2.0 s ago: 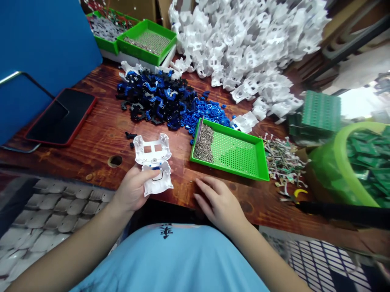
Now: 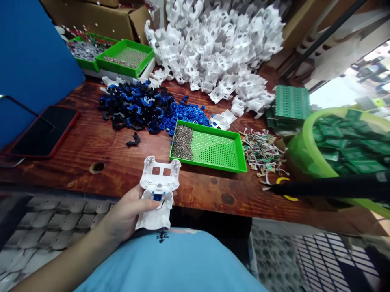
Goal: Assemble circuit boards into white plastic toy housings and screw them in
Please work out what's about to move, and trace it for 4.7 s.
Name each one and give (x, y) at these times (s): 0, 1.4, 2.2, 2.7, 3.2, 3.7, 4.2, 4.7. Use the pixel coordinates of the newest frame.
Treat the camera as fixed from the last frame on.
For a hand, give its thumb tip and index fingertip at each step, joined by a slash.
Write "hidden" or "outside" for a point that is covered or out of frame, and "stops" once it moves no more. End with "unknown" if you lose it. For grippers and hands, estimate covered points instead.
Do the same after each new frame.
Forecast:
white plastic toy housing: (158, 191) (185, 188) (186, 189) (194, 198) stops
large green circuit board: hidden (228, 200) (210, 184) (197, 180) (196, 182) stops
small blue plastic button: (157, 196) (181, 193) (184, 195) (193, 202) (193, 204) stops
left hand: (164, 201)/(166, 185) (189, 182)/(199, 183) (190, 187)/(197, 174) (199, 194)/(204, 177) (198, 196)/(201, 181) (198, 195)/(203, 179) (200, 194)/(204, 181) (201, 192)/(205, 181)

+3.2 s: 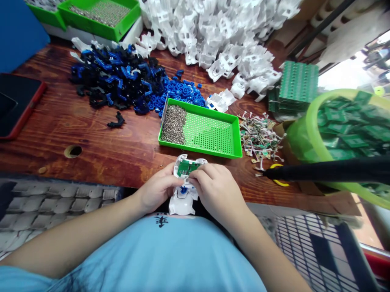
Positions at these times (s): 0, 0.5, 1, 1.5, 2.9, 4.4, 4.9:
white plastic toy housing: (185, 185) (185, 185) (186, 184) (185, 185) (185, 184) (201, 178) (201, 178)
large green circuit board: (188, 168) (188, 167) (189, 169) (188, 169) (189, 168) (199, 164) (199, 164)
black plastic bracket: (117, 122) (117, 122) (117, 122) (117, 122) (117, 122) (117, 122) (109, 119)
small blue plastic button: (184, 190) (184, 190) (185, 190) (183, 191) (182, 190) (198, 184) (198, 184)
left hand: (187, 183)/(191, 168) (187, 182)/(193, 166) (189, 181)/(194, 167) (190, 179)/(195, 167) (189, 169)/(187, 163) (113, 125)/(107, 125) (120, 125)/(109, 122)
right hand: (190, 179)/(191, 178) (192, 179)/(192, 179) (195, 179)/(195, 179) (192, 181)/(191, 181) (195, 169)/(197, 160) (291, 182)/(289, 178) (258, 163)/(256, 162)

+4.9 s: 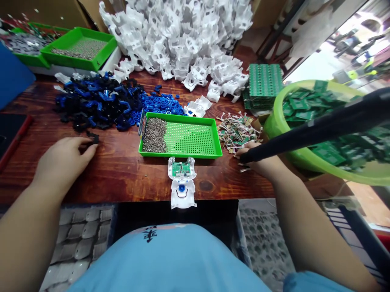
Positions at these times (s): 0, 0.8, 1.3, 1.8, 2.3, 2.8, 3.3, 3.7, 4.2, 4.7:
black plastic bracket: (91, 140) (154, 171) (156, 177) (160, 183) (165, 190) (153, 195) (157, 202) (150, 194) (167, 200) (168, 196)
small circuit board with wire: hidden hidden hidden (367, 226) (178, 208) (173, 213) (176, 215) (183, 199) (185, 178) (175, 190)
left hand: (100, 144)/(92, 143) (159, 178)/(156, 170) (157, 180)/(158, 176) (160, 205)/(186, 200) (176, 216)/(188, 199) (159, 215)/(174, 209) (161, 217)/(173, 215) (157, 210)/(179, 192) (173, 204)/(177, 182) (172, 199)/(178, 192)
right hand: (240, 159)/(238, 158) (272, 152)/(275, 151) (265, 148)/(270, 146) (355, 217)/(350, 214) (185, 215)/(179, 206) (183, 220)/(180, 211) (184, 216)/(180, 212) (199, 206)/(189, 201) (195, 186)/(194, 177) (187, 196)/(181, 190)

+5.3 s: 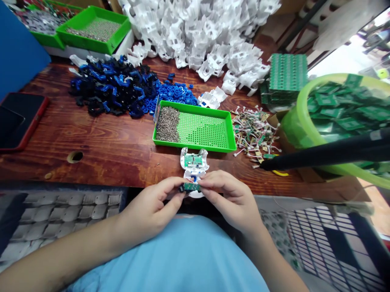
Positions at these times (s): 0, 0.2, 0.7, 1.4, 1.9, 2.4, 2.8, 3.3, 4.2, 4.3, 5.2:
black plastic bracket: (186, 189) (186, 191) (187, 193) (185, 190) (186, 188) (185, 186) (188, 185) (188, 184) (196, 195) (202, 178) (197, 184)
small circuit board with wire: (192, 187) (193, 188) (190, 189) (186, 183) (186, 180) (186, 179) (188, 178) (188, 177) (196, 187) (202, 172) (196, 179)
left hand: (185, 194)/(194, 183) (185, 197)/(196, 184) (185, 197)/(196, 185) (186, 185)/(195, 180) (187, 182)/(196, 178) (187, 181)/(194, 175) (189, 178)/(194, 172) (189, 178)/(194, 176) (177, 197)/(188, 167) (172, 180)/(176, 172) (198, 191)/(196, 173)
right hand: (204, 190)/(199, 186) (206, 192)/(199, 188) (203, 194)/(194, 192) (192, 202)/(191, 184) (188, 198)/(191, 182) (187, 196)/(190, 180) (190, 195)/(195, 180) (189, 196)/(195, 179) (202, 199)/(201, 181) (207, 187)/(207, 169) (207, 191)/(199, 176)

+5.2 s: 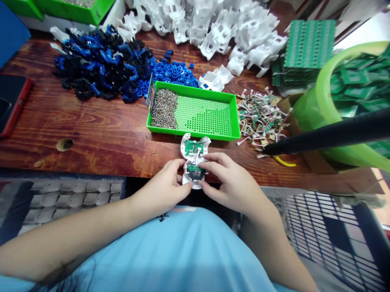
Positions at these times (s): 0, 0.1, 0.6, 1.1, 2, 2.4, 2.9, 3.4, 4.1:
white plastic toy housing: (194, 161) (194, 160) (196, 160) (191, 163) (185, 163) (187, 163) (192, 165) stops
large green circuit board: (194, 148) (194, 148) (196, 149) (192, 150) (186, 150) (189, 149) (192, 149) (194, 151) (192, 148)
black plastic bracket: (195, 174) (195, 174) (196, 172) (189, 176) (184, 176) (186, 176) (188, 177) (188, 182) (187, 179)
small circuit board with wire: (194, 169) (194, 168) (194, 166) (187, 170) (182, 171) (187, 171) (189, 174) (189, 179) (187, 175)
left hand: (195, 182)/(194, 163) (197, 182)/(195, 164) (198, 171)/(192, 162) (188, 175)/(187, 163) (187, 178)/(186, 162) (188, 175)/(187, 159) (188, 179)/(187, 161) (189, 188)/(190, 165) (190, 179)/(191, 167)
right hand: (205, 181)/(197, 165) (204, 181)/(197, 165) (201, 180)/(196, 164) (192, 185)/(191, 167) (188, 182)/(187, 177) (197, 176)/(194, 168) (185, 177)/(186, 163) (182, 179)/(183, 166) (194, 180)/(189, 169)

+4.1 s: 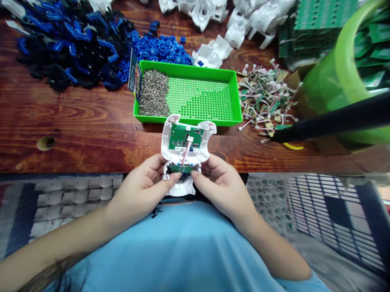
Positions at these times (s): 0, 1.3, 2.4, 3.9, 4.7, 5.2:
white plastic toy housing: (185, 158) (172, 153) stops
large green circuit board: (186, 137) (172, 136) (174, 137) stops
black plastic bracket: (182, 172) (174, 164) stops
small circuit board with wire: (182, 168) (172, 160) stops
black electric screwdriver: (335, 122) (335, 122) (333, 0) hidden outside (328, 10)
left hand: (185, 172)/(186, 158) (181, 161)/(183, 150) (183, 158)/(186, 151) (180, 160)/(185, 144) (182, 165)/(187, 152) (182, 169)/(187, 149)

